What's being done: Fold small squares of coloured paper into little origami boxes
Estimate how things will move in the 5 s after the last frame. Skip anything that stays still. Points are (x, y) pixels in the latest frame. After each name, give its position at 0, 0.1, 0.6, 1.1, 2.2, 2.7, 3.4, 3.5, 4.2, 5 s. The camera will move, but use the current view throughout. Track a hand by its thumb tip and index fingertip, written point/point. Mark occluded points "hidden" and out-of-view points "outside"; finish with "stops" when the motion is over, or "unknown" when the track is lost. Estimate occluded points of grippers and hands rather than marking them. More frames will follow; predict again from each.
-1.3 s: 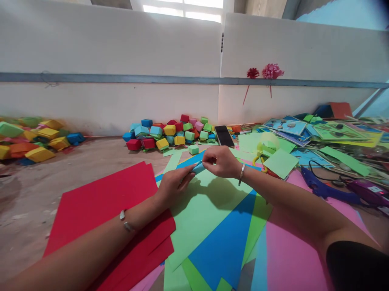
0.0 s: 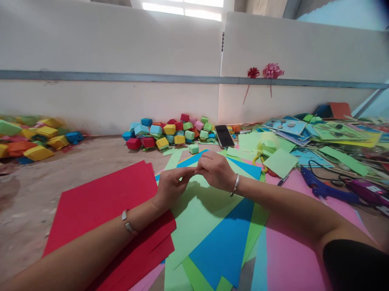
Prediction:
light blue origami paper: (194, 170) (194, 170) (194, 162) (192, 167) (190, 184) (195, 181) (195, 181) (192, 181) (193, 181) (196, 176)
left hand: (192, 173)/(197, 171) (192, 171)/(195, 170) (192, 165)/(192, 164) (191, 167)/(191, 168) (188, 185)/(192, 183) (185, 186)/(193, 181) (193, 194)/(194, 191) (183, 194)/(186, 199) (185, 181)/(183, 184) (187, 183)/(186, 173)
right hand: (192, 168)/(198, 172) (192, 170)/(196, 169) (193, 169)/(196, 161) (194, 161)/(196, 163) (198, 176)/(200, 180) (202, 185)/(207, 189) (200, 182)/(206, 188) (201, 182)/(206, 188) (200, 183)/(203, 187) (210, 166)/(204, 164)

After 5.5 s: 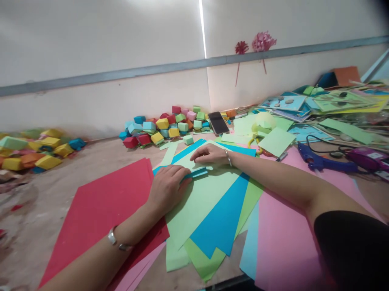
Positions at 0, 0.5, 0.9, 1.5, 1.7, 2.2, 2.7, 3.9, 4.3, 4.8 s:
left hand: (188, 175)/(189, 174) (181, 171)/(185, 173) (187, 173)/(186, 169) (179, 175)/(184, 171) (184, 178)/(186, 170) (188, 179)/(187, 169) (189, 179)/(187, 169) (174, 184)/(178, 188) (194, 182)/(193, 182) (192, 183)/(191, 182)
right hand: (196, 161)/(191, 161) (195, 161)/(190, 160) (196, 156)/(189, 158) (192, 172)/(189, 177) (199, 162)/(188, 172) (193, 169)/(189, 173) (200, 166)/(203, 169) (208, 164)/(207, 165) (209, 163)/(207, 163) (210, 163)/(209, 162)

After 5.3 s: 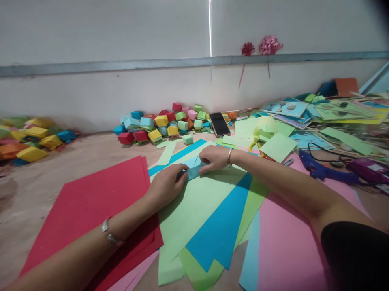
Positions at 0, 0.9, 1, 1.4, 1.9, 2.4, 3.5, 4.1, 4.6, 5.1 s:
light blue origami paper: (194, 171) (193, 170) (194, 170) (191, 171) (197, 165) (191, 175) (183, 176) (185, 176) (183, 177) (181, 183)
left hand: (186, 173)/(188, 170) (184, 187)/(178, 184) (183, 188)/(178, 184) (174, 193)/(177, 180) (181, 174)/(184, 177) (173, 169)/(179, 169) (187, 184)/(179, 181) (170, 197)/(173, 187) (172, 189)/(174, 183) (175, 172)/(180, 175)
right hand: (198, 171)/(206, 164) (210, 172)/(210, 164) (212, 171)/(211, 164) (215, 173)/(212, 163) (216, 160)/(210, 158) (198, 162)/(188, 157) (185, 180)/(189, 170) (208, 173)/(207, 166) (203, 173)/(202, 165) (203, 191)/(191, 181)

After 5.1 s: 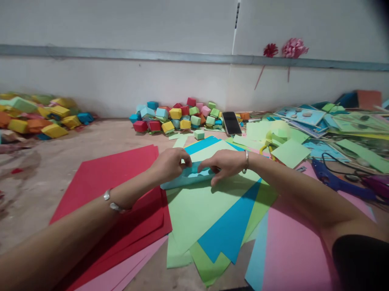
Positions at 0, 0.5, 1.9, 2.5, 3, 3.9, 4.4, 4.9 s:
light blue origami paper: (191, 175) (193, 179) (197, 149) (193, 162) (192, 164) (193, 171) (191, 169) (192, 167)
left hand: (185, 164)/(189, 168) (189, 189)/(196, 170) unknown
right hand: (212, 186)/(200, 175) (206, 201)/(200, 187) (207, 152)/(207, 129) (202, 160)/(208, 156) (202, 158)/(204, 156) (199, 162)/(198, 164) (201, 166)/(198, 166) (206, 161)/(205, 161)

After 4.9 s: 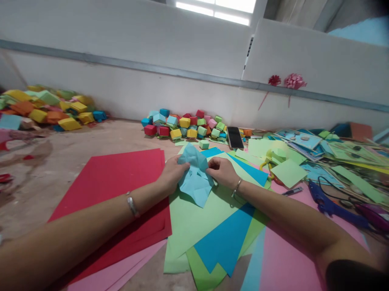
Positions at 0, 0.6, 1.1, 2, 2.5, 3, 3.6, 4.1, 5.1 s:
light blue origami paper: (196, 175) (199, 180) (201, 180) (202, 178) (202, 184) (201, 187) (201, 184) (199, 185) (202, 179)
left hand: (192, 165)/(192, 161) (199, 174)/(201, 171) (202, 169)/(201, 171) (199, 171)/(205, 166) (198, 174)/(200, 173) (201, 177)/(201, 176) (204, 176)/(200, 173) (206, 173)/(200, 171) (200, 172)/(199, 169)
right hand: (209, 171)/(208, 170) (205, 172)/(202, 174) (207, 176)/(206, 174) (208, 171)/(207, 170) (208, 176)/(207, 175) (204, 178)/(204, 177) (207, 178)/(206, 175) (206, 177)/(208, 178) (210, 173)/(210, 173)

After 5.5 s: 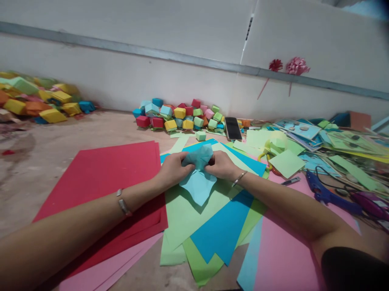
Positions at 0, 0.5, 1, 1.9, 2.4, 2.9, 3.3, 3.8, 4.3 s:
light blue origami paper: (198, 174) (199, 178) (197, 171) (195, 163) (193, 165) (192, 165) (190, 167) (190, 167) (196, 168)
left hand: (194, 165)/(195, 163) (194, 167)/(196, 168) (192, 162)/(191, 159) (195, 156)/(190, 153) (188, 157)/(184, 154) unknown
right hand: (208, 168)/(208, 169) (204, 169)/(205, 167) (206, 166)/(207, 166) (205, 159)/(207, 159) (204, 160)/(205, 157) (204, 157)/(209, 157) (202, 158)/(207, 161) (203, 162)/(207, 163) (206, 160)/(208, 154)

